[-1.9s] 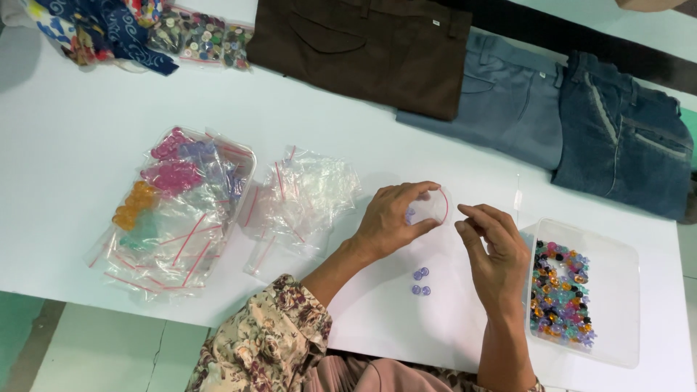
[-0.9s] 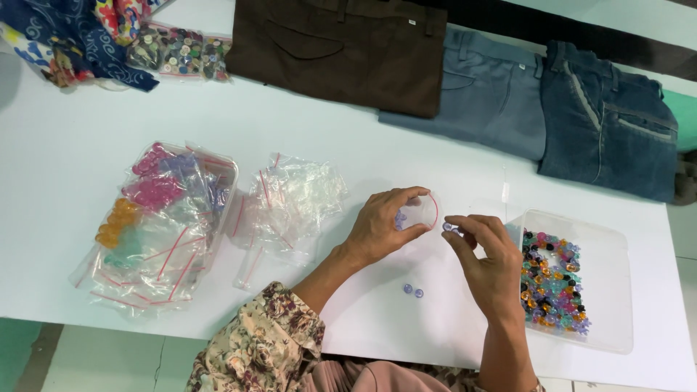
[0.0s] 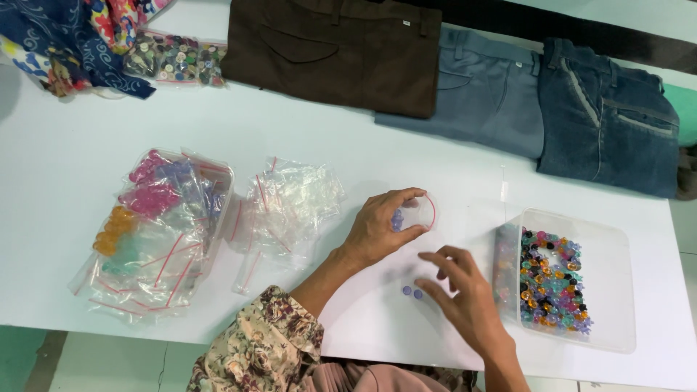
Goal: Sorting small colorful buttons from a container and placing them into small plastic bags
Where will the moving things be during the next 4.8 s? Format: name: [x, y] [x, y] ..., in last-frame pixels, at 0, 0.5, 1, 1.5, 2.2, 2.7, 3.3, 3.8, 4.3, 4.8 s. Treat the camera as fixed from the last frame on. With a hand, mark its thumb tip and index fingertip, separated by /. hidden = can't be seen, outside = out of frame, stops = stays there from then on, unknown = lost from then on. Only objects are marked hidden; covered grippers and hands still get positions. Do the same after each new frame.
small clear zip bag with purple buttons: [413, 215] [415, 215] [415, 215] [409, 211] [433, 195] stops
pair of purple buttons: [413, 292] [434, 265] hidden hidden hidden hidden hidden hidden hidden hidden
left hand: [425, 231]/[424, 195] [427, 231]/[426, 197] [427, 231]/[426, 197] [425, 228]/[414, 193] [421, 218]/[413, 193] [425, 215]/[421, 207] [426, 216]/[419, 211] [426, 226]/[418, 216] [426, 223]/[420, 214] [423, 220]/[415, 219]
right hand: [419, 285]/[420, 257] [432, 274]/[429, 259] [444, 230]/[444, 211] [447, 206]/[447, 192] [444, 199]/[435, 203] [432, 203]/[430, 214] [439, 200]/[434, 212] [436, 204]/[433, 212] [433, 203]/[430, 212] [431, 204]/[427, 211]

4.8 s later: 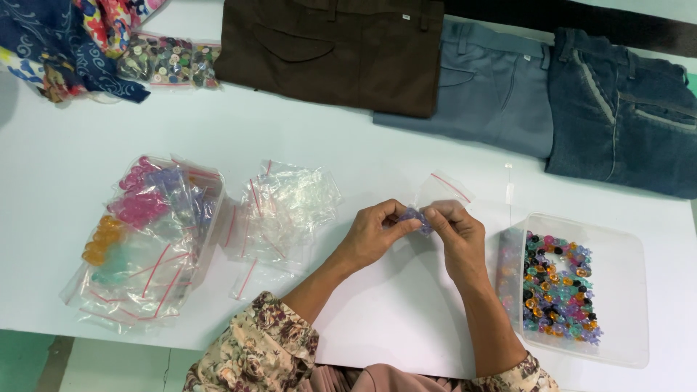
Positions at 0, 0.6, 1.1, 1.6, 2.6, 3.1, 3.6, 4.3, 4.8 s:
small clear zip bag with purple buttons: [433, 203] [434, 204] [429, 203] [428, 211] [425, 208] [423, 208] [425, 210] [421, 218] [417, 217]
left hand: [419, 225]/[412, 224] [421, 227]/[413, 222] [420, 219]/[414, 207] [413, 210]/[412, 215] [416, 212]/[412, 212] [416, 211]/[415, 211] [418, 216]/[415, 217] [421, 216]/[416, 211] [414, 212]/[411, 211]
right hand: [427, 208]/[423, 216] [426, 209]/[422, 214] [431, 208]/[424, 211] [416, 217]/[417, 219] [416, 211]/[415, 217] [421, 210]/[420, 223] [431, 206]/[429, 216] [427, 212]/[427, 218] [413, 219]/[419, 221]

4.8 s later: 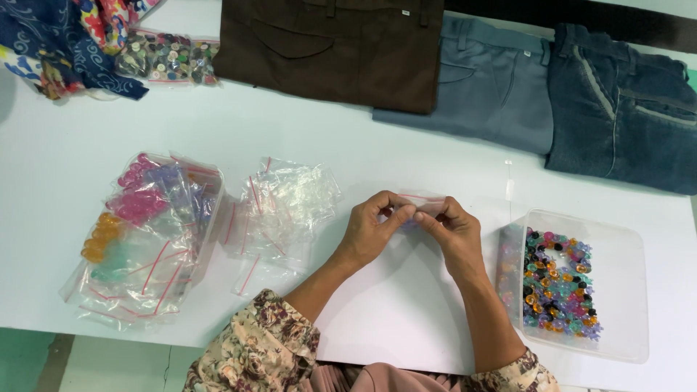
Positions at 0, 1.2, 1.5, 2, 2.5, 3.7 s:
small clear zip bag with purple buttons: [416, 215] [418, 217] [418, 218] [412, 219] [410, 230] [165, 255]
left hand: [413, 209]/[410, 208] [415, 209]/[412, 212] [417, 212]/[412, 214] [417, 214]/[417, 209] [390, 203]/[405, 194] [169, 251]/[111, 224]
right hand: [411, 216]/[418, 218] [419, 212]/[417, 218] [427, 210]/[424, 214] [421, 215]/[419, 213] [426, 215]/[420, 215] [191, 264]/[164, 269]

